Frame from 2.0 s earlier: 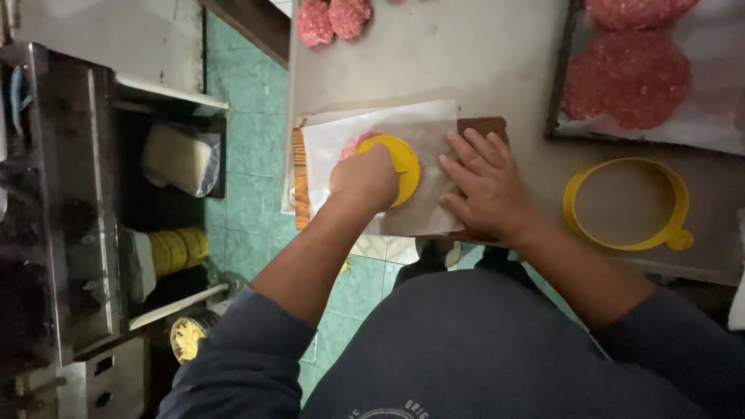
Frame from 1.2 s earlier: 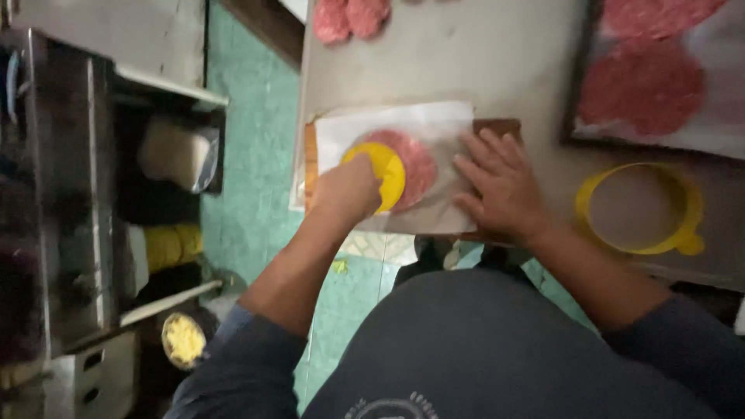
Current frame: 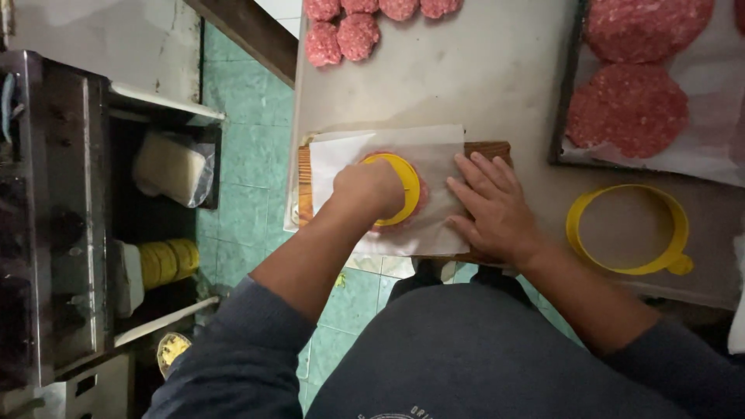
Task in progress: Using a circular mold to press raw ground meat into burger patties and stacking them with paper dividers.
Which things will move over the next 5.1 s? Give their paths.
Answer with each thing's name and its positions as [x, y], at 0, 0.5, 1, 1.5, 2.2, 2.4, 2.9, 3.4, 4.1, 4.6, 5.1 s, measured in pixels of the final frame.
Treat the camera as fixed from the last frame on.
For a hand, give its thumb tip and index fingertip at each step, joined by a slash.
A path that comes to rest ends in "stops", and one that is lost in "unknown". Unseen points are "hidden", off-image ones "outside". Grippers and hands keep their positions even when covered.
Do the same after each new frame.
yellow press disc: [387, 189] [382, 175] [300, 232] [311, 242] [610, 221] [597, 220] stops
raw ground meat patty: [390, 191] [390, 191] [390, 191] [390, 191] [390, 191] [390, 191] [390, 191] [336, 189] [238, 237] [259, 230] [301, 217]
translucent paper sheet: [389, 191] [389, 191] [373, 174] [313, 208] [633, 248] [625, 239] [594, 231] stops
translucent paper sheet: hidden hidden hidden [375, 180] [375, 180] [375, 180] [376, 175] [315, 193] [282, 240] [402, 186] [415, 182]
left hand: [391, 200]/[386, 189] [382, 182]/[376, 174] [300, 235]/[291, 229] [307, 252]/[299, 241] [605, 229]/[593, 213] [569, 261]/[556, 235] [398, 277]/[394, 260] [302, 228]/[321, 191] [166, 249]/[258, 201] [174, 238]/[260, 202] [208, 221]/[286, 194]
right hand: [451, 220]/[453, 178] [466, 162]/[478, 118] [453, 125]/[455, 122] [339, 251]/[338, 247] [726, 207]/outside [693, 199]/[729, 180] [439, 142]/[451, 120] [369, 182]/[376, 182] [323, 184]/[329, 136] [469, 142]/[477, 112] [479, 143]/[503, 116]

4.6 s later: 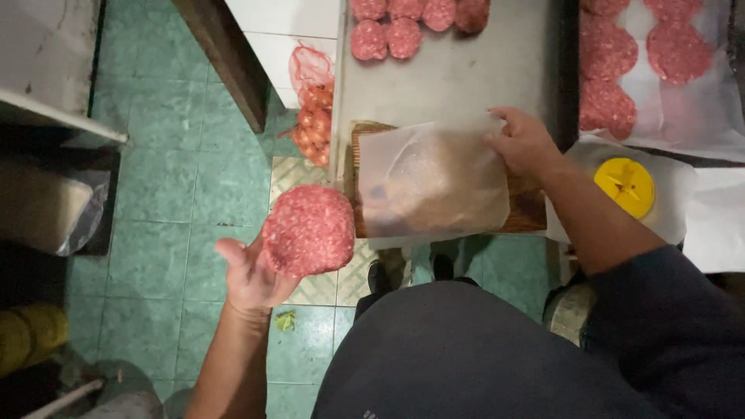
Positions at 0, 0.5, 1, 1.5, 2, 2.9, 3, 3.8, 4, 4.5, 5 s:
yellow press disc: [623, 189] [623, 189] [623, 189] [623, 189] [623, 189] [623, 189] [623, 189] [623, 189] [623, 189] [595, 195] [478, 240]
raw ground meat patty: [309, 230] [343, 218] [624, 143] [691, 121] [669, 111] stops
raw ground meat portion: [471, 14] [471, 14] [471, 14] [471, 14] [471, 14] [466, 35] [454, 52] [443, 139] [440, 167] stops
translucent paper sheet: [620, 196] [620, 196] [620, 196] [620, 196] [620, 196] [620, 196] [620, 196] [620, 196] [620, 196] [572, 208] [595, 140]
translucent paper sheet: [431, 183] [447, 177] [432, 178] stops
left hand: [218, 244]/[300, 203] [257, 221]/[319, 195] [647, 116]/[624, 110] [694, 87]/[673, 84] [664, 99]/[644, 93] [467, 38]/[468, 20] [449, 56]/[452, 31] [418, 183]/[418, 144] [408, 181]/[385, 130] [587, 204]/[588, 198] [460, 243]/[460, 235]
right hand: [488, 138]/[489, 113] [500, 138]/[515, 115] [650, 142]/[622, 134] [728, 89]/[702, 98] [712, 112]/[716, 107] [642, 265]/[642, 250] [565, 248]/[568, 225] [475, 234]/[470, 188] [553, 243]/[564, 213] [612, 226]/[639, 203] [558, 131]/[548, 116]

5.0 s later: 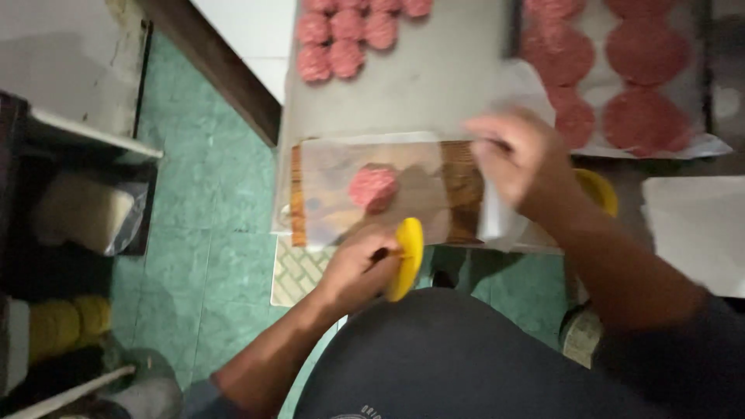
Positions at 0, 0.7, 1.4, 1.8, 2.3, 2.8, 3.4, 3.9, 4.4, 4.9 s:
yellow press disc: [405, 258] [258, 268] [379, 200] [379, 203] [323, 229] [317, 233] [379, 193] [384, 199] [378, 204] [376, 196]
yellow ring mold: [588, 198] [588, 198] [588, 198] [592, 207] [412, 176] [382, 186] [386, 193] [384, 199] [380, 201] [377, 200]
translucent paper sheet: [516, 157] [370, 188] [381, 194] stops
left hand: [396, 260]/[396, 253] [252, 274]/[250, 266] [379, 207]/[384, 189] [375, 208]/[378, 192] [323, 233]/[318, 226] [318, 234]/[316, 230] [388, 204]/[384, 188] [388, 205]/[378, 199] [378, 199]/[375, 197] [383, 201]/[381, 202]
right hand: [482, 148]/[472, 132] [429, 161]/[429, 148] [509, 197]/[518, 174] [580, 252]/[613, 222] [431, 214]/[442, 198] [402, 218]/[406, 178] [406, 223]/[404, 166] [405, 227]/[402, 173] [407, 225]/[397, 178] [403, 217]/[400, 187]

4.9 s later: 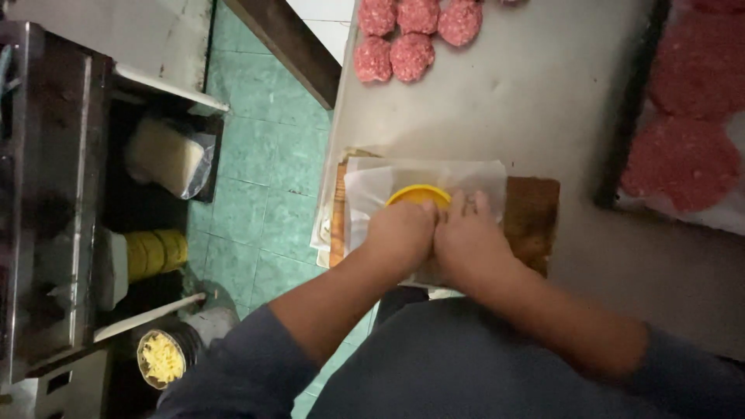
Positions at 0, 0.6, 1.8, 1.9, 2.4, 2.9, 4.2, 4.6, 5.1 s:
yellow press disc: [419, 215] [416, 213] [394, 224] [407, 221] [418, 225] [416, 227] [400, 213] [397, 224] [415, 220]
yellow ring mold: [420, 218] [420, 218] [637, 282] [654, 287] stops
left hand: [426, 223]/[423, 222] [426, 222]/[424, 223] [402, 228]/[393, 222] [406, 226]/[395, 219] [414, 238]/[410, 218] [414, 238]/[410, 222] [400, 224]/[391, 211] [408, 222]/[399, 208] [419, 229]/[406, 222]
right hand: [444, 245]/[447, 210] [430, 258]/[438, 206] [641, 336]/[663, 325] [653, 342]/[682, 326] [474, 211]/[497, 169] [475, 220]/[489, 183] [464, 275]/[470, 249] stops

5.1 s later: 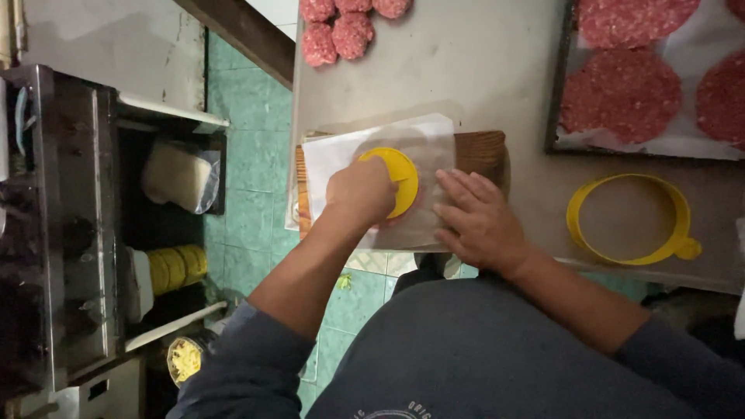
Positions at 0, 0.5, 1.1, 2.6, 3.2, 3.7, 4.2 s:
yellow press disc: [384, 183] [388, 186] [393, 181] [386, 172] [397, 168] [309, 240] [350, 228]
translucent paper sheet: [380, 183] [380, 183] [380, 183] [380, 183] [380, 183] [353, 171] [286, 197]
left hand: [388, 190]/[377, 185] [387, 189]/[379, 183] [394, 189]/[384, 182] [381, 191]/[376, 178] [385, 181]/[380, 169] [285, 247]/[276, 242] [319, 243]/[312, 233]
right hand: [438, 234]/[438, 207] [444, 232]/[445, 210] [443, 229]/[445, 206] [445, 218]/[447, 202] [446, 195]/[450, 175] [430, 109]/[432, 108] [349, 229]/[343, 225]

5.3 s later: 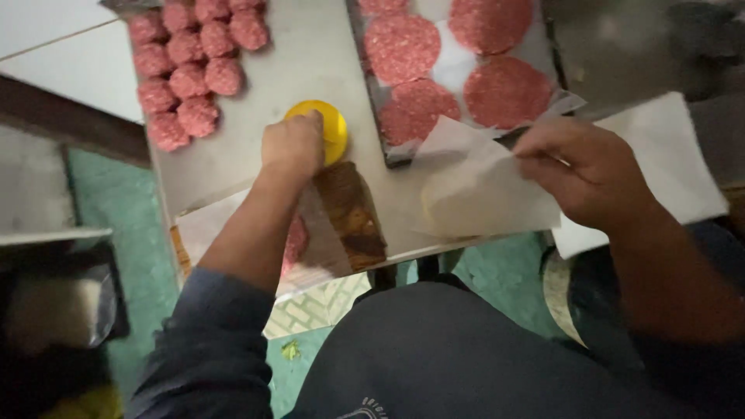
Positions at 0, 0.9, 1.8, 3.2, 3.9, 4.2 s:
yellow press disc: [315, 133] [328, 106] stops
raw ground meat portion: [291, 241] [291, 241] [291, 241] [268, 215] [152, 334] [158, 323]
translucent paper sheet: [485, 180] [467, 100] outside [384, 4] stops
translucent paper sheet: [274, 242] [274, 242] [274, 242] [261, 220] [163, 328] [244, 250]
left hand: [315, 138]/[313, 131] [412, 79]/[416, 85] outside [227, 287]/[216, 271] [92, 348]/[171, 268] [59, 378]/[150, 286]
right hand: [532, 164]/[531, 154] [542, 32]/[556, 21] outside [307, 181]/[314, 164] [156, 291]/[158, 286] [281, 190]/[280, 185]

